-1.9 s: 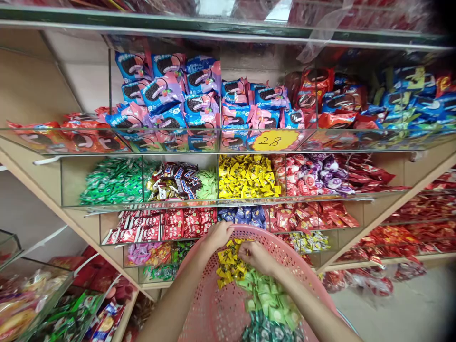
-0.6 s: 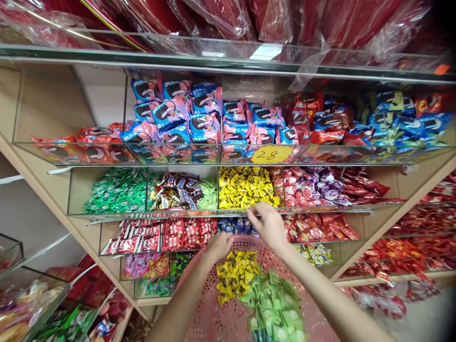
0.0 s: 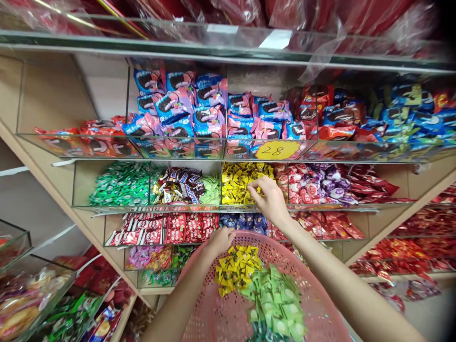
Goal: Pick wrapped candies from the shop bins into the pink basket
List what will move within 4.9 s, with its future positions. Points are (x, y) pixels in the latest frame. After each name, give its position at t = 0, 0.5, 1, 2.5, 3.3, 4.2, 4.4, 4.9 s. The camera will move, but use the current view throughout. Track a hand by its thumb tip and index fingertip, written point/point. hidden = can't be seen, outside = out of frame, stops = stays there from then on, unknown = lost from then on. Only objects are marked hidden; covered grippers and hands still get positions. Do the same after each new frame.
pink plastic basket: (256, 302) (256, 312) (257, 306) (256, 306) (256, 307) (254, 296) (254, 296) (255, 299)
yellow wrapped candy: (249, 188) (243, 259) hidden hidden hidden hidden hidden hidden
yellow wrapped candy: hidden hidden hidden (236, 239) (231, 280) hidden hidden hidden
right hand: (249, 188)/(246, 191) (249, 265)/(246, 270) (239, 232)/(245, 241) (240, 236)/(242, 243) (237, 282)/(236, 288) (252, 189)/(251, 190) (252, 188)/(251, 190) (254, 185)/(252, 187)

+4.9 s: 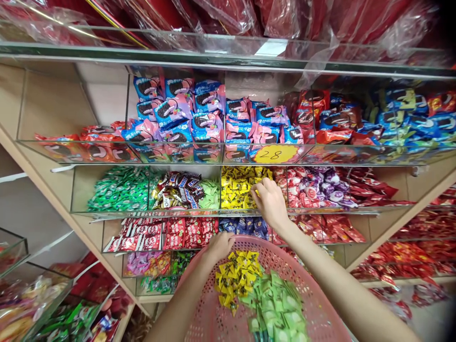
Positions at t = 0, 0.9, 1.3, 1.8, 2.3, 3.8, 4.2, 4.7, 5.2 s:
pink plastic basket: (256, 308) (257, 319) (255, 311) (256, 308) (256, 306) (258, 315) (256, 310) (257, 308) (259, 313)
yellow wrapped candy: (252, 188) (237, 283) (234, 275) hidden hidden hidden hidden hidden hidden
yellow wrapped candy: hidden hidden hidden (257, 203) (258, 196) (234, 281) hidden hidden hidden
yellow wrapped candy: hidden hidden hidden hidden hidden hidden hidden (251, 200) (237, 216)
right hand: (253, 189)/(251, 192) (242, 285)/(238, 290) (238, 275)/(236, 282) (258, 202)/(258, 206) (261, 196)/(260, 200) (234, 286)/(232, 288) (244, 223)/(245, 230) (254, 198)/(253, 202) (247, 218)/(247, 223)

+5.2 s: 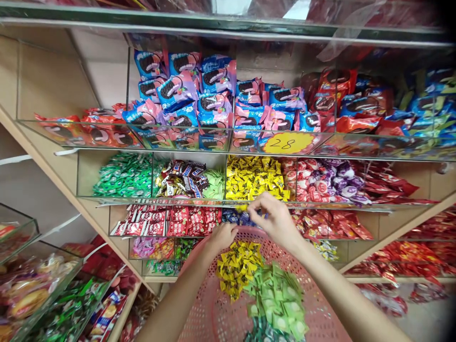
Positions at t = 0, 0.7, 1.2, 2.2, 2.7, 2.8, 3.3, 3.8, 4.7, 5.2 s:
pink plastic basket: (259, 300) (258, 301) (258, 302) (255, 292) (255, 294) (256, 296) (257, 303) (257, 303) (255, 295) (254, 290)
yellow wrapped candy: (242, 207) (235, 269) (235, 269) hidden hidden hidden hidden hidden hidden hidden
yellow wrapped candy: hidden hidden hidden hidden (258, 172) (256, 173) (237, 254) (234, 260) hidden hidden
right hand: (252, 209)/(251, 214) (239, 275)/(238, 277) (241, 274)/(238, 276) (262, 180)/(255, 177) (259, 174)/(255, 176) (259, 177)/(254, 177) (242, 257)/(239, 261) (238, 262)/(235, 266) (247, 223)/(244, 226) (242, 185)/(236, 183)

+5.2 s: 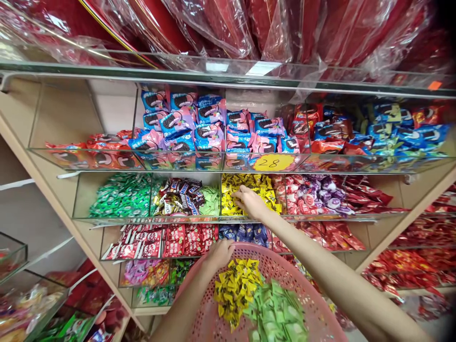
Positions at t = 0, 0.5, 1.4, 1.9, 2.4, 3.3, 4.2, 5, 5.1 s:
pink plastic basket: (256, 314) (258, 319) (260, 329) (261, 329) (260, 326) (259, 322) (259, 328) (258, 322) (258, 322)
yellow wrapped candy: (233, 196) (241, 191) (238, 298) (238, 300) hidden hidden hidden hidden hidden
yellow wrapped candy: hidden hidden hidden hidden hidden (245, 195) (232, 265) hidden hidden
right hand: (237, 201)/(232, 199) (242, 195)/(239, 196) (244, 301)/(240, 299) (241, 304)/(239, 301) (247, 253)/(247, 257) (246, 194)/(245, 197) (234, 262)/(231, 264) (251, 201)/(244, 201) (249, 201)/(242, 202)

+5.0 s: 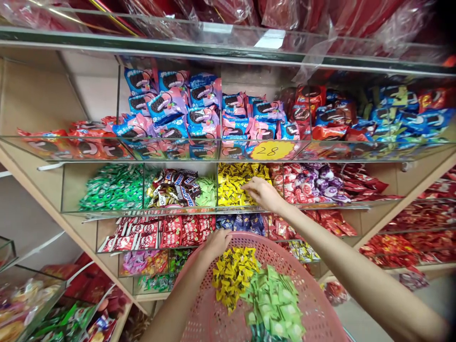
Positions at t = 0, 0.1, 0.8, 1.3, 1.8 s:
yellow wrapped candy: hidden hidden (247, 188) (238, 239) (238, 265)
right hand: (248, 191)/(241, 191) (246, 191)/(239, 193) (249, 189)/(247, 192) (242, 237)/(242, 242) (240, 262)/(241, 270)

